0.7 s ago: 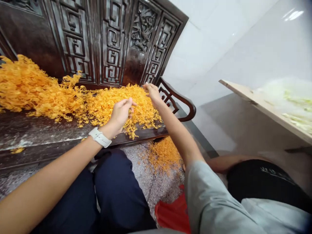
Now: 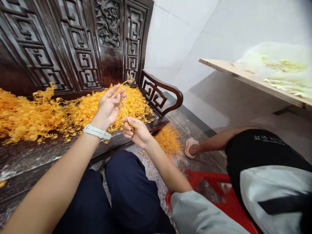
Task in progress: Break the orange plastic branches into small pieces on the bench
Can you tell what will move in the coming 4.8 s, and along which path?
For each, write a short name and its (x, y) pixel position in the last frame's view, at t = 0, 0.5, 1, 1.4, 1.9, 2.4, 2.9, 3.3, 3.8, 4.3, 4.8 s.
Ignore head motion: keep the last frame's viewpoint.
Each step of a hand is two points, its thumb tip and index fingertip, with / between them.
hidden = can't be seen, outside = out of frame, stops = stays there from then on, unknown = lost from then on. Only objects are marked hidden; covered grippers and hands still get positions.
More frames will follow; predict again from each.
orange plastic branch: (122, 99) (125, 108) (98, 94) (68, 98) (92, 95) (82, 96) (87, 101) (76, 97) (78, 98) (126, 125) hidden
left hand: (121, 95)/(121, 87) (124, 103)/(124, 101) (101, 108)/(99, 105) (79, 106)/(77, 104) (95, 107)/(93, 106) (89, 107)/(87, 106) (93, 107)/(91, 106) (88, 108)/(85, 106) (89, 109)/(86, 107) (120, 124)/(120, 123) (81, 156)/(75, 155)
right hand: (127, 118)/(123, 122) (125, 111)/(126, 110) (103, 137)/(100, 144) (90, 213)/(92, 223) (98, 128)/(101, 125) unknown

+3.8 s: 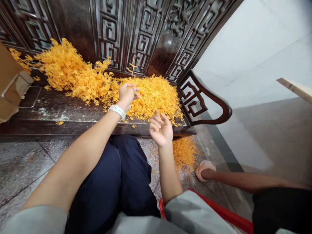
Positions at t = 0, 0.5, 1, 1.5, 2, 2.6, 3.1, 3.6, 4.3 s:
orange plastic branch: (132, 73) (165, 116) hidden hidden hidden hidden hidden hidden hidden
orange plastic branch: hidden hidden hidden hidden hidden hidden (123, 78) (187, 64) (202, 92)
tangled bunch of orange plastic branches: (73, 73) (73, 73) (73, 73) (73, 73) (73, 73) (71, 68) (67, 69) (66, 69) (139, 81)
left hand: (135, 87)/(135, 85) (160, 112)/(160, 112) (112, 125)/(108, 122) (120, 117)/(119, 116) (103, 97)/(103, 93) (102, 95)/(91, 73) (94, 81)/(81, 67) (100, 88)/(83, 77) (195, 93)/(188, 91)
right hand: (155, 116)/(149, 116) (167, 115)/(167, 117) (174, 144)/(174, 142) (134, 127)/(134, 123) (135, 124)/(134, 123) (102, 90)/(104, 91) (124, 82)/(128, 83) (204, 42)/(201, 52) (233, 95)/(200, 94)

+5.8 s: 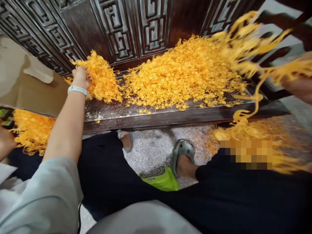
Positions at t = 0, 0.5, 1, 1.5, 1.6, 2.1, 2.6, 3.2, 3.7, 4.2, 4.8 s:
orange plastic branch: hidden (245, 77) (225, 88) (191, 105) (190, 105) (182, 106) (149, 114) (163, 112) (170, 119) (148, 119) (173, 126)

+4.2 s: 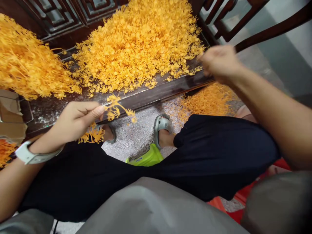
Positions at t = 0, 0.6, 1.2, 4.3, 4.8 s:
orange plastic branch: (108, 110) (138, 111) (143, 111) (130, 103) (130, 110)
left hand: (107, 112)/(101, 124) (131, 116)/(119, 123) (142, 121)/(131, 126) (125, 111)/(114, 115) unknown
right hand: (185, 62)/(200, 67) (149, 47)/(148, 59) (148, 58)/(139, 83) (136, 80)/(145, 91) (172, 43)/(177, 60)

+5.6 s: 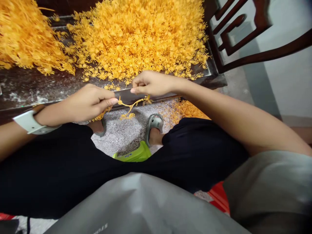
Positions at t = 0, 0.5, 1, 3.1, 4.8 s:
orange plastic branch: (124, 105) (106, 95) (104, 91) (109, 112) (96, 111)
left hand: (118, 102)/(105, 109) (102, 93)/(95, 105) (104, 80)/(103, 92) (120, 93)/(108, 108) (102, 75)/(100, 90)
right hand: (126, 94)/(137, 93) (187, 44)/(191, 53) unknown

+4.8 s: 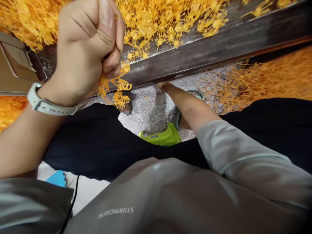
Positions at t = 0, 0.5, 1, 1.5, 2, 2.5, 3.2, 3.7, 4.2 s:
orange plastic branch: (115, 84) (112, 86) outside hidden (208, 25) hidden (139, 9) hidden (197, 16)
left hand: (116, 6)/(115, 43) (117, 16)/(119, 48) outside/(47, 3) unknown
right hand: (155, 78)/(153, 84) (144, 108)/(145, 109) unknown

